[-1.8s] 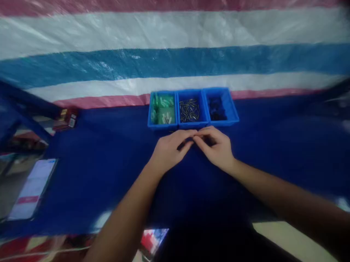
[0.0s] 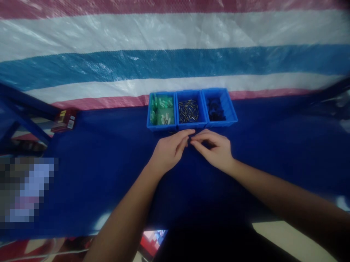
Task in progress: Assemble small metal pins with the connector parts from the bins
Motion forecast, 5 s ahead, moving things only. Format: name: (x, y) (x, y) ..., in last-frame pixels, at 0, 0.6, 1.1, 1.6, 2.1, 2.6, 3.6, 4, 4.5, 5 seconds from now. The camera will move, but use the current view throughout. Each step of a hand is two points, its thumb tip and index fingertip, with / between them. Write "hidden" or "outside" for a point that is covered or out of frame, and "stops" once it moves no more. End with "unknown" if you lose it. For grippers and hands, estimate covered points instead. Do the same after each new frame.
small black connector part: (190, 140) (214, 117) hidden hidden hidden hidden hidden hidden hidden hidden
small black connector part: hidden hidden hidden (185, 145) (192, 137) stops
left hand: (186, 140)/(193, 131) (184, 139)/(190, 130) (176, 135)/(180, 126) (180, 137)/(184, 130) (188, 142)/(192, 134) (187, 142)/(192, 134) (189, 142)/(190, 136) (189, 143)/(189, 142) stops
right hand: (193, 143)/(192, 142) (218, 120)/(217, 116) (188, 159)/(175, 156) (191, 148)/(183, 146) (193, 142)/(197, 134) (193, 144)/(193, 140) (195, 141)/(192, 137) (194, 142)/(192, 139) stops

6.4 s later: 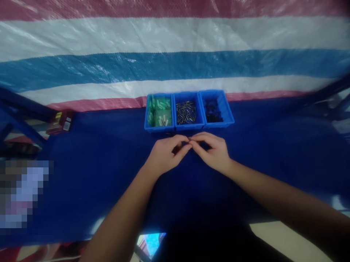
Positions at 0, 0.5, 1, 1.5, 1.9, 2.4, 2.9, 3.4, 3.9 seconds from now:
small black connector part: (190, 140) (189, 140) (190, 140) (214, 119) hidden hidden hidden hidden hidden
small black connector part: hidden hidden hidden hidden hidden hidden (169, 155) (179, 141) (185, 139)
left hand: (189, 147)/(189, 142) (187, 144)/(188, 140) (188, 144)/(188, 143) (185, 142)/(179, 147) (162, 133)/(170, 128) (160, 129)/(161, 127) (167, 128)/(164, 127) (176, 136)/(177, 135) (183, 143)/(185, 140)
right hand: (192, 143)/(190, 142) (191, 143)/(190, 140) (192, 141)/(191, 140) (214, 123)/(216, 118) (191, 149)/(184, 147) (172, 162)/(165, 158) (174, 157)/(168, 160) (182, 144)/(180, 145) (186, 139)/(193, 132)

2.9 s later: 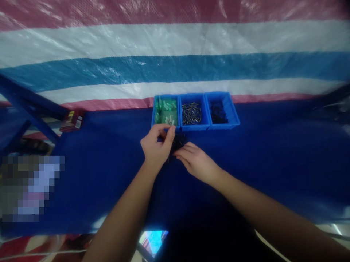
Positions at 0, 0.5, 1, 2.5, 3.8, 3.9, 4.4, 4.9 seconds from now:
small black connector part: (174, 154) (185, 141) (191, 138) (187, 136) (189, 137) (189, 136) (189, 137) (191, 138)
left hand: (173, 127)/(170, 127) (183, 136)/(183, 134) (188, 143)/(190, 140) (185, 138)/(186, 136) (187, 141)/(187, 144) (187, 139)/(185, 144) (187, 139)/(187, 138) (189, 141)/(190, 138)
right hand: (180, 157)/(173, 159) (188, 144)/(185, 144) (192, 138)/(199, 133) (189, 139)/(188, 135) (192, 138)/(191, 135) (191, 139)/(189, 135) (191, 137)/(190, 140) (192, 136)/(191, 144)

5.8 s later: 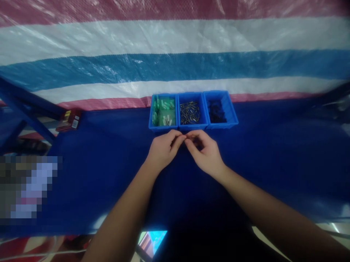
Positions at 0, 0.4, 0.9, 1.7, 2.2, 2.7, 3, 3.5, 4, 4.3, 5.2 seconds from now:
small black connector part: (185, 137) (187, 137) (186, 136) (187, 136) (185, 136) (187, 138) (187, 138) (187, 138) (187, 138) (185, 140) (193, 132)
right hand: (187, 140)/(186, 138) (190, 138)/(189, 135) (188, 137)/(191, 135) (188, 137)/(189, 135) (188, 139)/(186, 136) (189, 137)/(189, 146) (189, 137)/(188, 146) (189, 138)/(188, 147) (188, 137)/(188, 150) (186, 139)/(187, 153) (194, 129)/(194, 144)

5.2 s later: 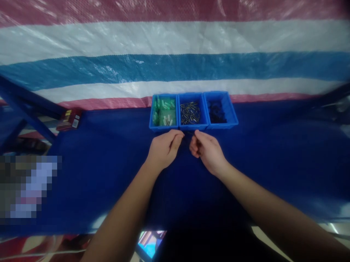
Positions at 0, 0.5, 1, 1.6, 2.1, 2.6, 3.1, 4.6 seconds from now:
small black connector part: (194, 132) (207, 126) (221, 119) hidden hidden hidden hidden hidden
small black connector part: hidden hidden hidden hidden (176, 151) (188, 136) (190, 137) (187, 136)
left hand: (181, 137)/(183, 137) (180, 136)/(184, 137) (181, 137)/(183, 137) (173, 134)/(177, 133) (172, 133)/(176, 132) (186, 142)/(186, 131) (189, 145)/(191, 133) (185, 140)/(187, 128)
right hand: (194, 129)/(194, 144) (208, 122)/(202, 137) (221, 117)/(210, 128) (180, 159)/(175, 158) (182, 153)/(173, 154) (190, 137)/(189, 134) (191, 136)/(187, 133) (188, 138)/(187, 137)

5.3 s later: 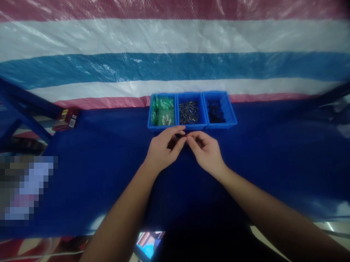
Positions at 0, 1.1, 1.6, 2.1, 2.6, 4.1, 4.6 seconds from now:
left hand: (184, 139)/(184, 127) (186, 141)/(189, 133) (183, 138)/(184, 127) (184, 139)/(187, 130) (181, 137)/(185, 129) (176, 135)/(180, 127) (174, 133)/(178, 127)
right hand: (187, 137)/(186, 139) (190, 135)/(190, 147) (187, 138)/(185, 136) (188, 136)/(184, 140) (185, 141)/(183, 135) (201, 130)/(196, 128) (187, 145)/(179, 145)

